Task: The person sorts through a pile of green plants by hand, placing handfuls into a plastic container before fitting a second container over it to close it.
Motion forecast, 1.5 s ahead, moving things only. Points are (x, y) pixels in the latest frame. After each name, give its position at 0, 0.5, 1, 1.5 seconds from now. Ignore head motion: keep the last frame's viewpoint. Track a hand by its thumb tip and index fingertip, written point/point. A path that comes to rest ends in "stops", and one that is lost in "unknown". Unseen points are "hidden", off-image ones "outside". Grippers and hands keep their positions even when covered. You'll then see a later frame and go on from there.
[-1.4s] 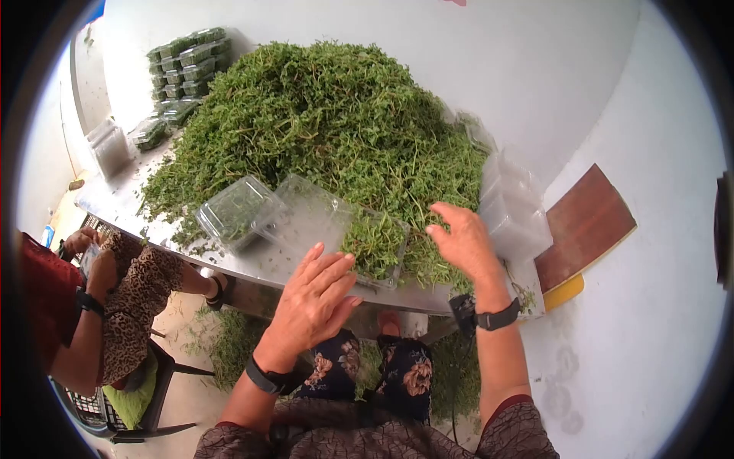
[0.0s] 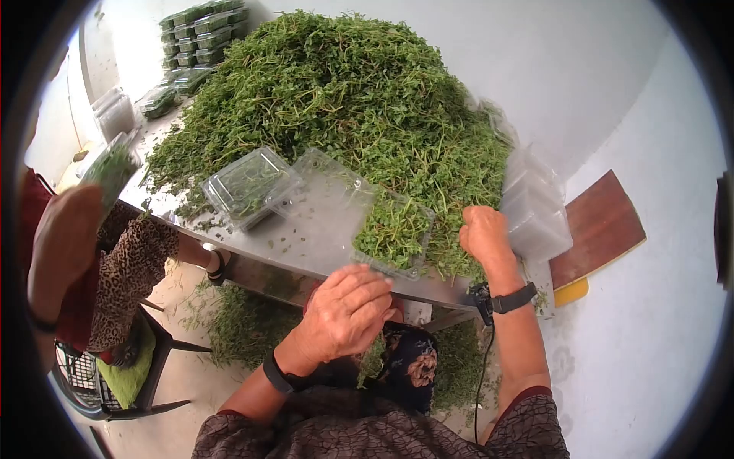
sprig of green plant stems: (459, 243) (472, 223) (433, 188) (406, 216)
left hand: (386, 312)/(390, 301) (387, 284)/(389, 252) (387, 281)/(388, 253) (381, 281)/(386, 255)
right hand: (466, 227)/(469, 224) (503, 194)/(500, 191) (459, 170)/(456, 167) (434, 219)/(431, 206)

